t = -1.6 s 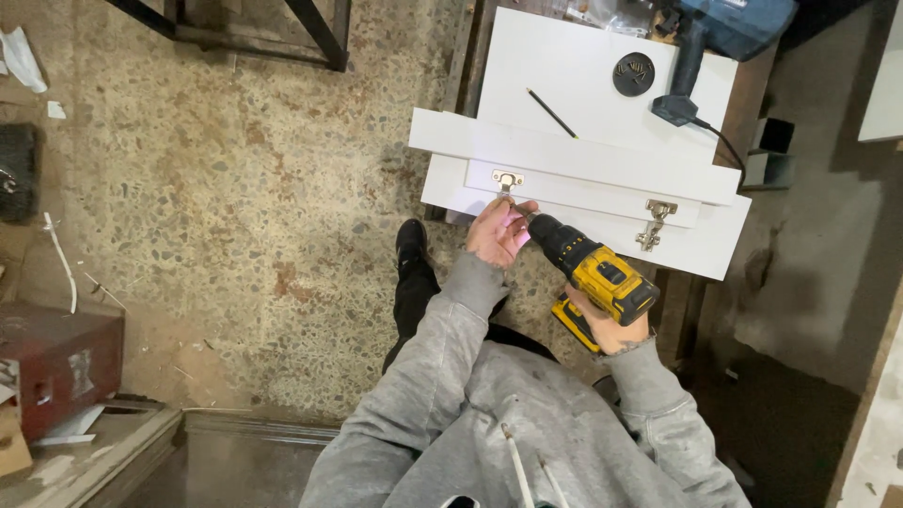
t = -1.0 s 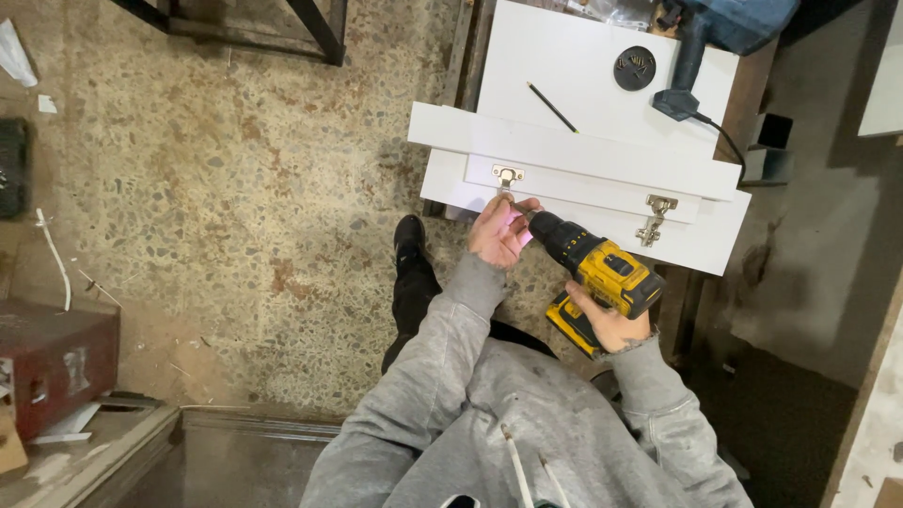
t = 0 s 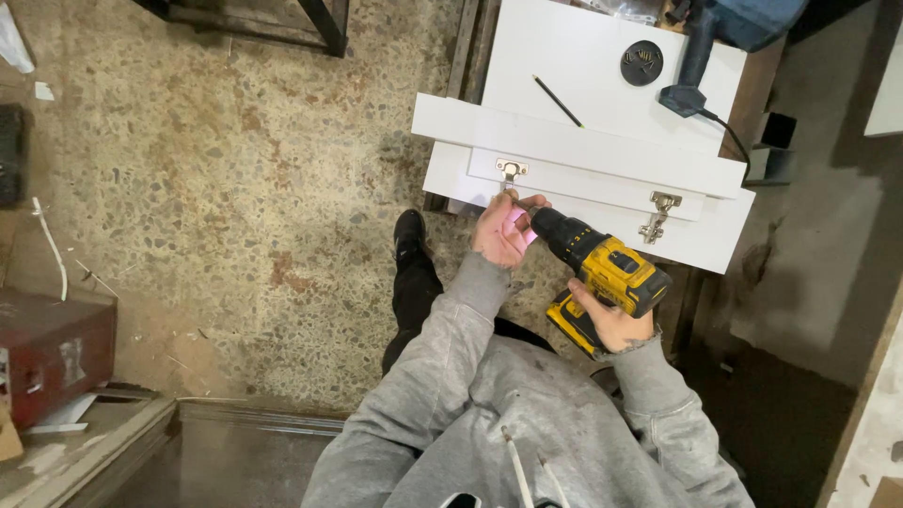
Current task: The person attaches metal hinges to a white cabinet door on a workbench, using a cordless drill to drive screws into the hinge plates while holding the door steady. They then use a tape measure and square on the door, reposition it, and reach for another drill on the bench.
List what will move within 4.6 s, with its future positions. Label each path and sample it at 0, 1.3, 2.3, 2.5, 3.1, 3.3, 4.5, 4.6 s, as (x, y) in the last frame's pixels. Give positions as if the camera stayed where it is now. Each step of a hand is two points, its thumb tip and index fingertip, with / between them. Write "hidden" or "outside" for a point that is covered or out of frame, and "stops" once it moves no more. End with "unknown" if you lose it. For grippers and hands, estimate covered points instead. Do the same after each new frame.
yellow and black cordless drill: (608, 271) (553, 145) (538, 153) (534, 149) stops
left hand: (504, 195)/(513, 197) (484, 181)/(506, 158) (489, 162)/(499, 141) (517, 111)/(527, 120) (550, 123)/(539, 141) (550, 123)/(540, 140) (541, 120)/(535, 134) (543, 121)/(535, 135)
right hand: (574, 288)/(584, 274) (555, 187)/(569, 182) (544, 190)/(569, 173) (541, 190)/(563, 170) stops

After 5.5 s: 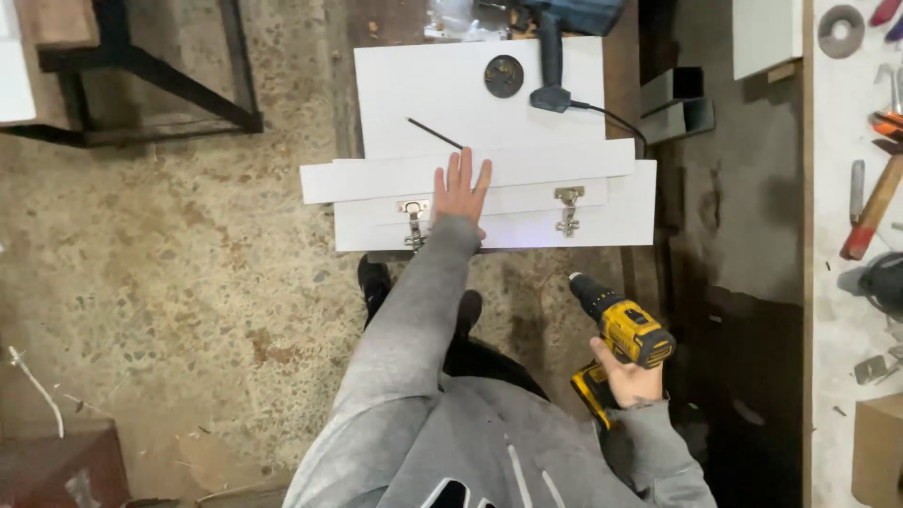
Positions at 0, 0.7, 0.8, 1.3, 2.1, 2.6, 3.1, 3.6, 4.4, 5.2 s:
yellow and black cordless drill: (622, 332) (559, 83) (527, 69) (472, 46) stops
left hand: (485, 238)/(484, 160) (463, 210)/(490, 156) (467, 208)/(490, 155) (477, 194)/(486, 149) (475, 213)/(484, 149) (470, 207)/(488, 148) (472, 206)/(489, 150) (491, 189)/(488, 152) (507, 209)/(487, 139) (500, 201)/(488, 144)
right hand: (597, 343)/(613, 323) (527, 126)/(531, 113) (505, 109)/(506, 93) (451, 88)/(449, 71) (565, 222)/(566, 189) (566, 220)/(570, 199) (569, 215)/(571, 196) (417, 194)/(429, 161) (401, 209)/(408, 216) (451, 201)/(440, 199)

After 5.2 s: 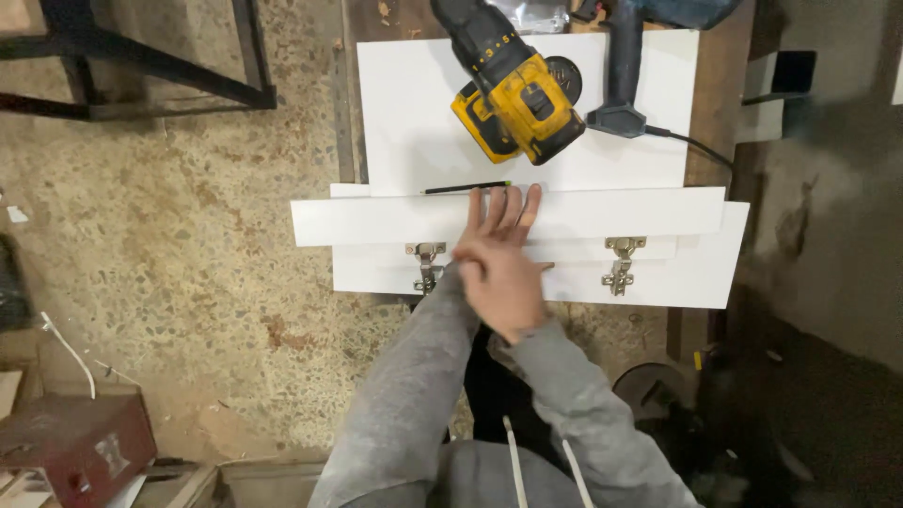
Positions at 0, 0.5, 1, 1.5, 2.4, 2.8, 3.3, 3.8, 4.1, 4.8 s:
yellow and black cordless drill: (516, 93) (526, 81) (800, 246) (739, 295) (711, 263) (706, 253) (689, 255) (689, 255) (765, 258) (743, 268)
long white board strip: (509, 216) (510, 207) (510, 211) (483, 206) stops
left hand: (533, 240)/(526, 179) (546, 259)/(528, 180) stops
right hand: (470, 259)/(457, 254) (482, 112)/(502, 60) (721, 259)/(734, 225) (708, 321)/(718, 294) (687, 295)/(694, 269) (685, 290)/(690, 269) (686, 289)/(686, 257) (691, 289)/(699, 264) (741, 303)/(741, 270) (719, 300)/(725, 264)

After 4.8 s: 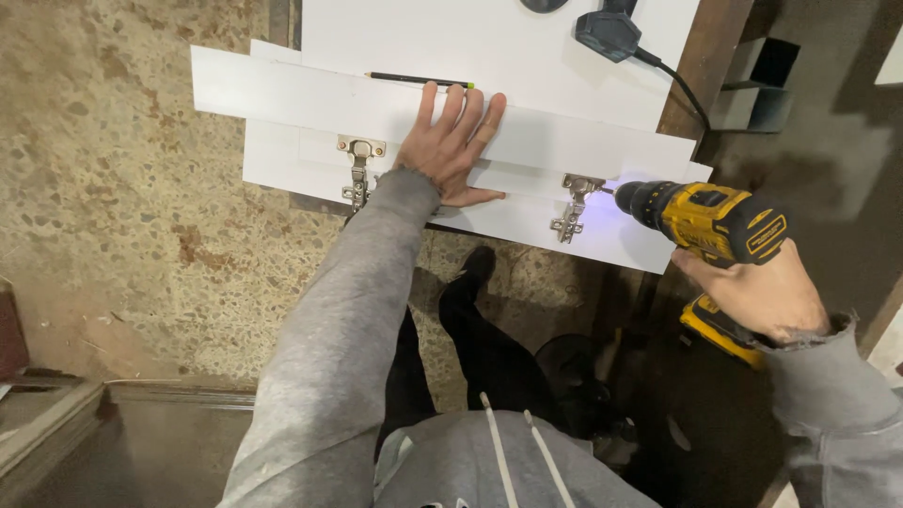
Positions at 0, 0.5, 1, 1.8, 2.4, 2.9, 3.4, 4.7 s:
yellow and black cordless drill: (710, 223) (706, 216) (688, 218) (693, 220) (695, 213) (693, 214) (696, 214) (438, 102)
left hand: (500, 197)/(494, 94) (500, 196)/(495, 94) (499, 195)/(494, 94) (500, 196)/(496, 95) (498, 194)/(495, 91) (499, 192)/(495, 91) (501, 193)/(497, 91) (502, 173)/(490, 87)
right hand: (678, 257)/(690, 221) (679, 252)/(687, 214) (675, 254)/(686, 228) (673, 246)/(679, 208) (682, 246)/(691, 222) (678, 246)/(687, 218) (677, 246)/(684, 214) (440, 162)/(423, 106)

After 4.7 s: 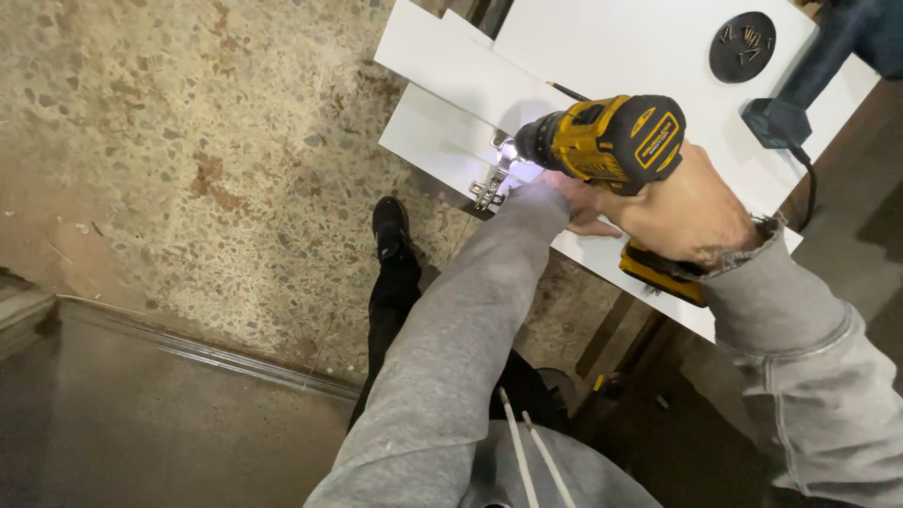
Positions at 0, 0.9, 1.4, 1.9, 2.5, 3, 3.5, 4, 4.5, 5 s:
yellow and black cordless drill: (610, 144) (621, 162) (601, 163) (603, 179) (607, 179) (609, 177) (596, 146) (577, 146) (578, 143) (575, 138)
left hand: (583, 212)/(602, 131) (603, 186)/(630, 131) (590, 128)/(647, 137) (627, 222)/(651, 149) (633, 168)/(636, 144) (640, 169)/(653, 141) (616, 244)/(641, 193) (618, 244)/(633, 200) stops
right hand: (591, 200)/(588, 142) (612, 205)/(627, 162) (583, 200)/(630, 152) (604, 202)/(613, 154) (601, 209)/(622, 198) (609, 209)/(632, 197) (571, 201)/(577, 148) (542, 202)/(541, 161) (550, 199)/(556, 143) (555, 187)/(551, 141)

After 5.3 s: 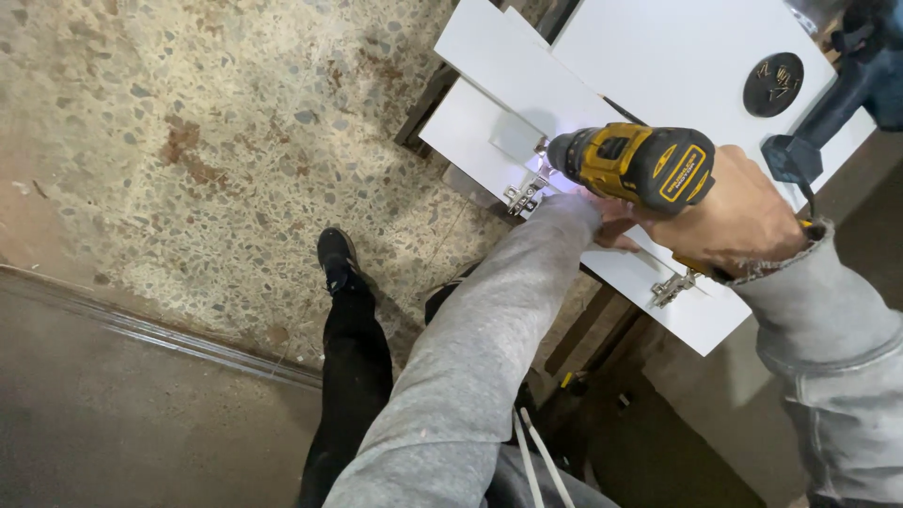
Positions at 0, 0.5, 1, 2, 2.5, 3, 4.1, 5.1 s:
yellow and black cordless drill: (638, 165) (630, 166) (634, 165) (839, 336) (792, 324) (798, 319) (778, 310) (776, 311)
left hand: (633, 254)/(645, 221) (633, 254)/(643, 217) (632, 253)/(642, 215) (624, 251)/(678, 166) stops
right hand: (625, 206)/(621, 171) (627, 210)/(633, 180) (636, 211)/(639, 177) (785, 360)/(806, 329) (747, 346)/(772, 316) (753, 338)/(771, 309) (749, 335)/(760, 304) (749, 335)/(763, 300)

